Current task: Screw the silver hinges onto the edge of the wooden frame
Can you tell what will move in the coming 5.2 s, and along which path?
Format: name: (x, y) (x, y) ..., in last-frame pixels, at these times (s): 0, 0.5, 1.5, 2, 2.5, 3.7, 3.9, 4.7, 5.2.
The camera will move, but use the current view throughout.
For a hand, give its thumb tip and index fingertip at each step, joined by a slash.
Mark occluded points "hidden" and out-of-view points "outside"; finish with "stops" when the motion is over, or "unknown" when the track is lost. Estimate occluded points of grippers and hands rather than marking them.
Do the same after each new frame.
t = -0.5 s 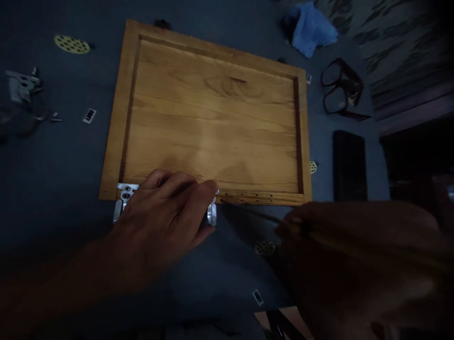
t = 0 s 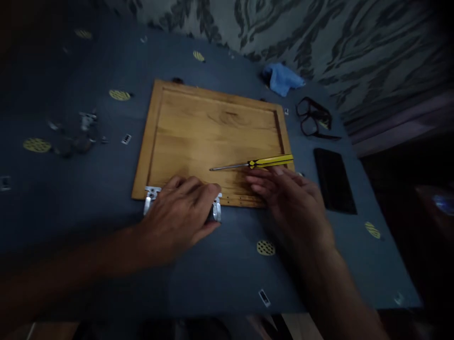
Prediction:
yellow and black screwdriver: (258, 163) (241, 160) stops
left hand: (214, 214)/(217, 198) (218, 224)/(216, 197) (221, 222)/(215, 194) (221, 223)/(216, 191) (220, 224)/(213, 197) (212, 213)/(217, 198) stops

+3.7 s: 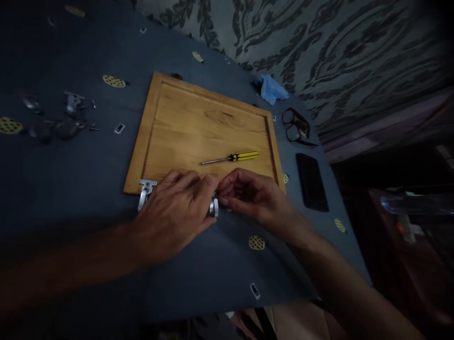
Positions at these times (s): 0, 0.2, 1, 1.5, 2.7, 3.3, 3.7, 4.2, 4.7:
yellow and black screwdriver: (235, 157) (235, 157) (235, 157) (235, 157) (302, 174) (288, 186) (284, 182) stops
right hand: (213, 203)/(221, 192) (210, 201)/(220, 191) (207, 197)/(218, 198) (218, 194)/(218, 192) (307, 172)/(304, 170) (314, 178)/(301, 172) (307, 171)/(288, 170) (307, 172)/(287, 172) (307, 174)/(291, 173)

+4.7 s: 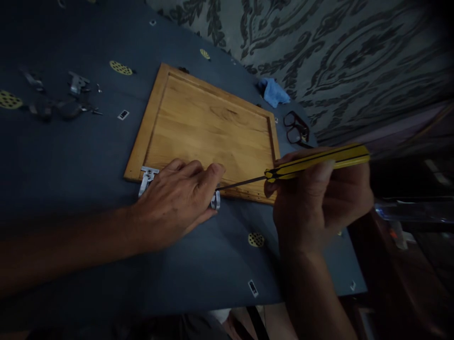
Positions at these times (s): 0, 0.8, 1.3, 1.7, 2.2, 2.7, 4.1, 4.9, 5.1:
yellow and black screwdriver: (294, 169) (297, 175) (295, 171) (297, 171) (302, 169) (306, 170) (304, 178) (294, 174) (299, 182)
right hand: (320, 158)/(300, 161) (309, 170)/(294, 161) (300, 168)/(292, 158) (290, 163)/(305, 162) (288, 165)/(285, 161) (291, 168)/(285, 155) (281, 177)/(286, 163) (277, 178)/(277, 153) (272, 181)/(274, 172)

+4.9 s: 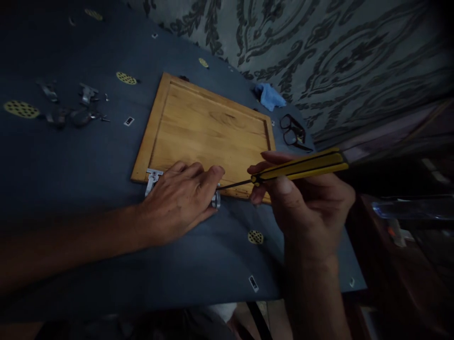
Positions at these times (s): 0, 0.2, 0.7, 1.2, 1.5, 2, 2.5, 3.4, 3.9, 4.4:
yellow and black screwdriver: (282, 173) (285, 180) (283, 179) (321, 176) (300, 180) (287, 181) (277, 173) (278, 176) (301, 176) (286, 177)
right hand: (270, 177)/(269, 155) (266, 180)/(267, 172) (258, 181)/(262, 176) (297, 168)/(301, 172) (283, 175)/(283, 175) (269, 176)/(274, 178) (262, 174)/(259, 165) (267, 178)/(268, 157) (291, 171)/(291, 172) (276, 172)/(277, 174)

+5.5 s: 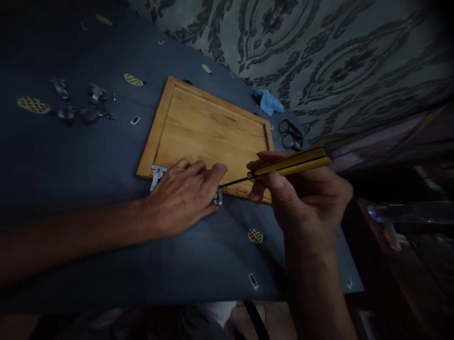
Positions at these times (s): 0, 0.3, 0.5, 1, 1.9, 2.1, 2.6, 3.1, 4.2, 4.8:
yellow and black screwdriver: (274, 169) (279, 172) (280, 175) (281, 179) (283, 175) (284, 182) (283, 176) (281, 161) (275, 182) (271, 183)
right hand: (262, 173)/(264, 155) (268, 175)/(269, 159) (271, 176)/(267, 165) (266, 179)/(268, 171) (266, 176)/(268, 168) (263, 181)/(265, 176) (264, 176)/(261, 172) (270, 167)/(262, 165) (258, 194)/(257, 173) (253, 194)/(253, 176)

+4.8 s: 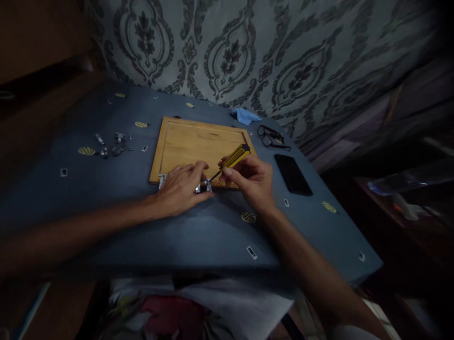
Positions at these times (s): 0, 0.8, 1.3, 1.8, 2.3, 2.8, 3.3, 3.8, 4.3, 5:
yellow and black screwdriver: (229, 164) (231, 164) (236, 166) (255, 163) (246, 164) (238, 162) (235, 163) (235, 163) (257, 156) (240, 161)
right hand: (217, 171)/(222, 165) (222, 168)/(222, 159) (225, 166)/(230, 165) (238, 164)/(243, 166) (229, 167)/(234, 167) (226, 165)/(227, 169) (223, 166)/(226, 164) (221, 165)/(228, 167) (243, 155)/(248, 159) (225, 162)/(232, 165)

